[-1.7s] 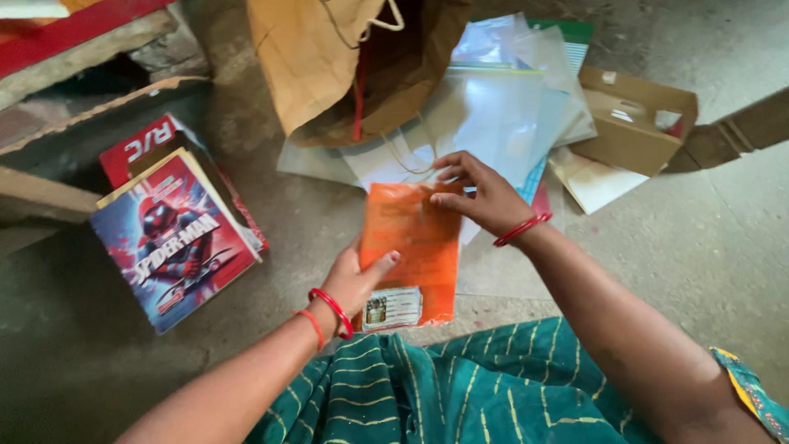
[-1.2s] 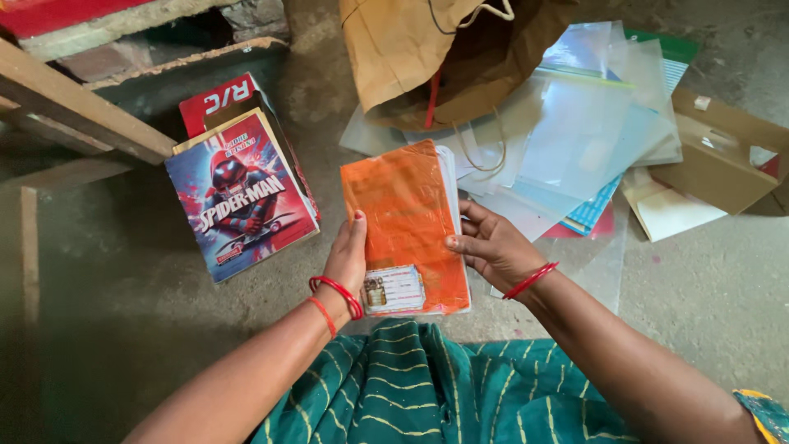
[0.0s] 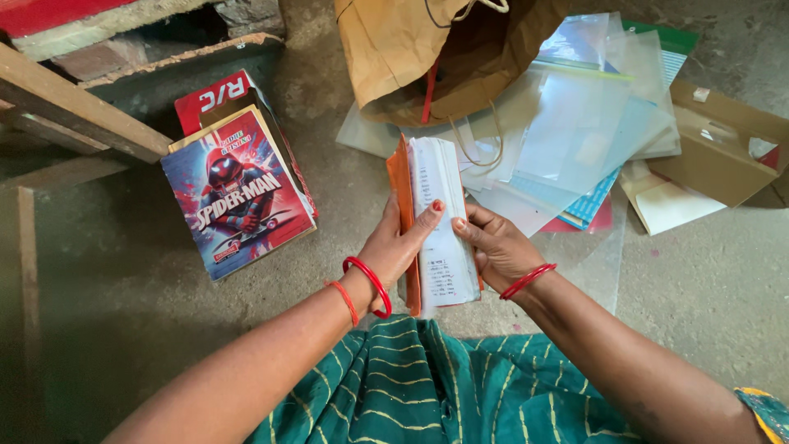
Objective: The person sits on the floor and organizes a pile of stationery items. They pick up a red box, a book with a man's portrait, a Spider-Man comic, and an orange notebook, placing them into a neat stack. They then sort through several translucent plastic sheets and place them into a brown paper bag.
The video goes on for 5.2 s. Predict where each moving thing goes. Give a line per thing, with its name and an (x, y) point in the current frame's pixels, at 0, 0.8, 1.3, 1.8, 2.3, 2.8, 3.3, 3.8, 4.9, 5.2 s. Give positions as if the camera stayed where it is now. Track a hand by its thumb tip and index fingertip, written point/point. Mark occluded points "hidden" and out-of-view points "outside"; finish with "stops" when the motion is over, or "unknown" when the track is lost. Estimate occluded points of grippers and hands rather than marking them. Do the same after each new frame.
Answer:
orange notebook: (432, 226) (432, 232) (427, 231) (389, 222) (312, 216) (213, 207) (212, 212) (196, 202) (227, 210) (227, 210)
left hand: (437, 207)/(417, 181) (434, 210)/(420, 189) (398, 219)/(383, 188) (354, 229)/(335, 193) (284, 218)/(275, 192) (198, 229)/(173, 210) (198, 227)/(168, 214) (278, 260)/(265, 211) (459, 208)/(458, 177) (483, 216)/(470, 202)
right hand: (458, 221)/(442, 208) (461, 223)/(441, 212) (466, 222)/(445, 210) (451, 210)/(428, 206) (361, 215)/(354, 197) (239, 191)/(255, 181) (242, 189)/(259, 179) (343, 208)/(341, 189) (580, 181)/(571, 166) (572, 205)/(569, 181)

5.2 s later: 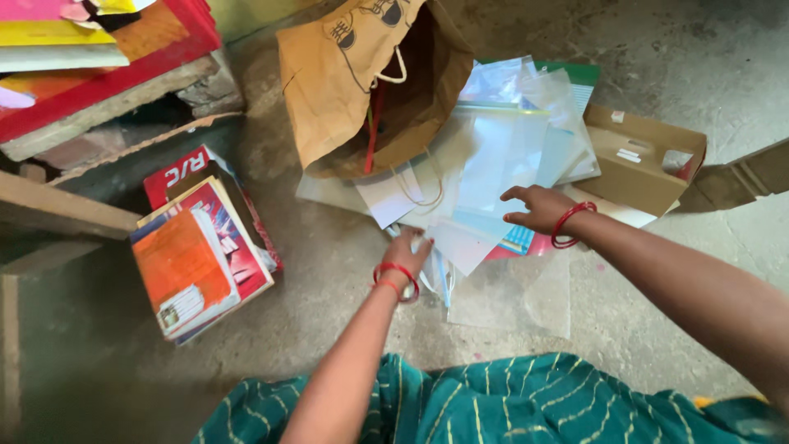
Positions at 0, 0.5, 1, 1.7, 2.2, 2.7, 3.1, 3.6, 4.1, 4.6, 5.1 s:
red Millionaire cardboard box with brown back: (640, 158) (640, 158) (640, 158) (640, 158) (640, 158) (650, 144) (649, 159) (712, 169) (588, 240) (503, 218) (506, 206)
left hand: (432, 241)/(421, 229) (444, 241)/(432, 231) (408, 227)/(391, 220) (415, 224)/(402, 215) (425, 242)/(412, 215) (424, 242)/(414, 216) (421, 238)/(410, 209) (441, 234)/(424, 196) (530, 270)/(542, 198) (452, 236)/(453, 216) (456, 232)/(466, 234)
right hand: (508, 220)/(505, 199) (521, 200)/(539, 174) (518, 187)/(540, 173) (531, 189)/(554, 159) (513, 239)/(518, 206) (630, 196)/(652, 146) (641, 199)/(663, 170) (756, 144)/(778, 135) (613, 209)/(622, 204) (624, 136)/(623, 107) (545, 200)/(540, 171)

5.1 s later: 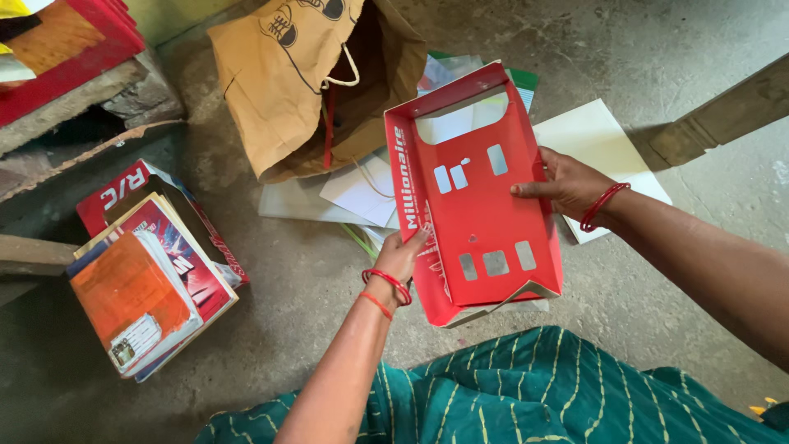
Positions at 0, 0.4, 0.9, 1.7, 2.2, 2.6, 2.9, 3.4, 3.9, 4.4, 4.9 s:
red Millionaire cardboard box with brown back: (475, 197) (471, 195) (474, 201) (479, 221) (475, 213) (466, 206) (461, 209) (466, 215) (459, 217) (460, 222) (462, 223)
small white envelopes: (361, 189) (361, 189) (361, 189) (362, 190) (376, 196) (469, 183) (461, 200) (460, 214) stops
large cream envelope: (600, 158) (600, 158) (600, 158) (600, 158) (600, 158) (600, 158) (600, 158) (600, 158) (600, 158) (600, 158) (619, 148)
left hand: (426, 228)/(437, 228) (434, 228)/(440, 220) (422, 219)/(436, 215) (373, 225)/(379, 218) (343, 211)/(347, 201) (434, 243)/(448, 230) (430, 259)/(433, 246) (430, 243)/(419, 224) stops
right hand: (514, 188)/(505, 157) (509, 189)/(505, 163) (507, 195)/(512, 177) (513, 213)/(515, 199) (505, 202)/(503, 184) (504, 192)/(495, 175) (502, 193)/(491, 169) (514, 197)/(512, 194) (578, 234)/(562, 215) (591, 236)/(584, 214) (590, 245)/(591, 218)

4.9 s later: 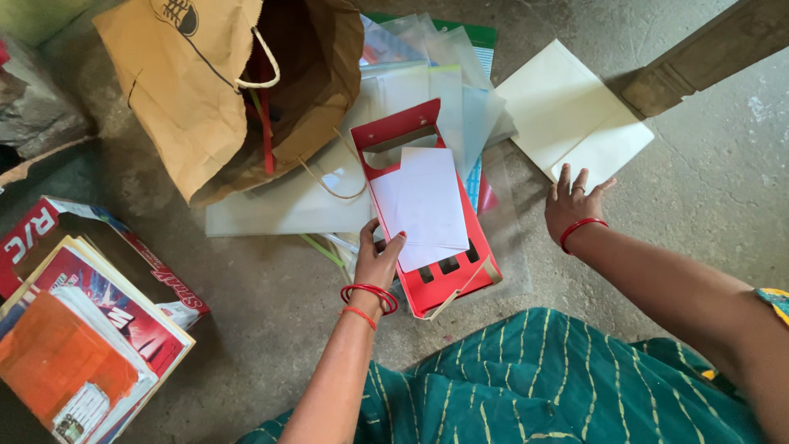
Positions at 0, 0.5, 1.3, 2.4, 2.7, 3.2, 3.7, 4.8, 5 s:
red Millionaire cardboard box with brown back: (425, 210) (420, 203) (414, 201) (421, 178) stops
large cream envelope: (571, 118) (571, 114) (587, 110) (353, 281) (352, 277) (305, 220) (121, 302) (61, 333) (66, 331)
left hand: (401, 234)/(382, 218) (400, 228)/(370, 211) (426, 228)/(398, 187) (487, 254)/(418, 194) (353, 224)/(375, 208) (300, 242)/(302, 200) (142, 340)/(136, 318) (102, 378)/(39, 374) (114, 368)/(64, 365)
right hand: (559, 211)/(557, 184) (560, 186)/(576, 166) (568, 181)/(560, 165) (443, 228)/(436, 217) (440, 302)/(426, 290) (406, 199)/(391, 124) (283, 280)/(264, 237) (240, 304)/(227, 257) (211, 303)/(222, 263)

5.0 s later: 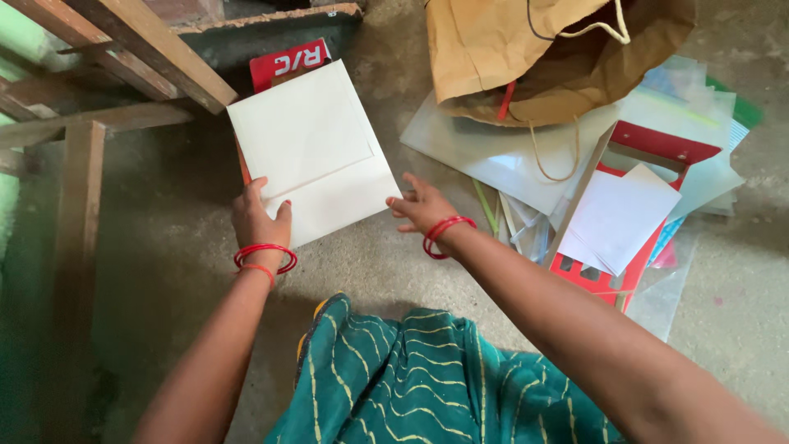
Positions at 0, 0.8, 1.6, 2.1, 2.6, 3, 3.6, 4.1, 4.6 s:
orange notebook: (243, 164) (293, 172) (239, 157) (273, 134) (292, 166) (297, 165) (303, 166) stops
Spider-Man comic book: hidden (302, 103) (305, 152) (342, 130) (348, 152) (352, 149) (361, 143) stops
red Millionaire cardboard box with brown back: (629, 212) (629, 212) (629, 212) (629, 212) (629, 212) (629, 212) (629, 212) (669, 233) (663, 228)
large cream envelope: (314, 155) (388, 171) (401, 149) (367, 175) (363, 160) (367, 155) (384, 147) stops
left hand: (287, 205)/(262, 179) (285, 197)/(275, 205) (220, 186)/(196, 181) (250, 173)/(235, 167) (278, 189)/(260, 194) (285, 195)/(264, 197) (379, 192)/(360, 161) (516, 242)/(514, 222) (518, 269)/(512, 254)
right hand: (392, 203)/(407, 176) (461, 213)/(458, 203) (464, 198)/(465, 186) (389, 205)/(388, 176) (385, 211)/(379, 178) (391, 203)/(385, 168) (503, 215)/(502, 192) (630, 240)/(669, 223) (599, 262)/(615, 233)

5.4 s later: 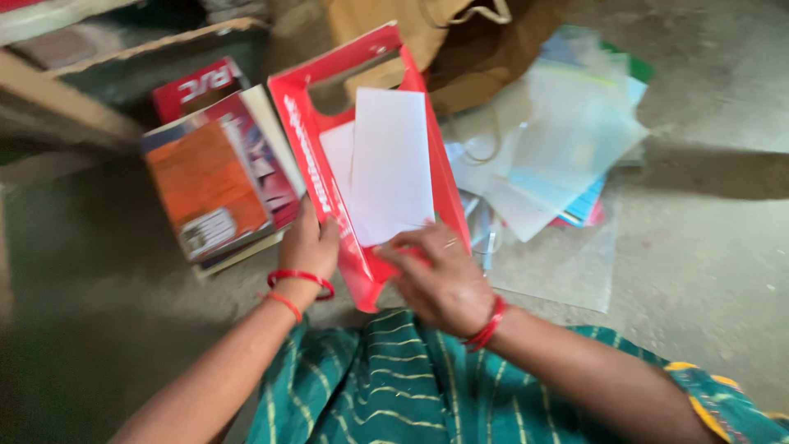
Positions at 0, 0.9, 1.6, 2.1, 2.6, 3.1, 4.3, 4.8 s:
red Millionaire cardboard box with brown back: (370, 173) (190, 176) (202, 184) stops
translucent white plastic sheets: (471, 142) (471, 142) (471, 142) (471, 142) (467, 121) (484, 105) (730, 198) (621, 184)
left hand: (329, 217)/(317, 202) (152, 197)/(109, 172) (482, 190)/(482, 168) (441, 194)/(432, 189) (426, 182)/(423, 180) (445, 183)/(441, 184) (496, 182)/(484, 145) (447, 167)/(441, 153)
right hand: (398, 281)/(383, 249) (402, 257)/(390, 237) (553, 200)/(539, 180) (538, 210)/(538, 190) (514, 188)/(521, 170) (479, 170)/(485, 165) (636, 162)/(618, 151) (628, 122)/(624, 104)

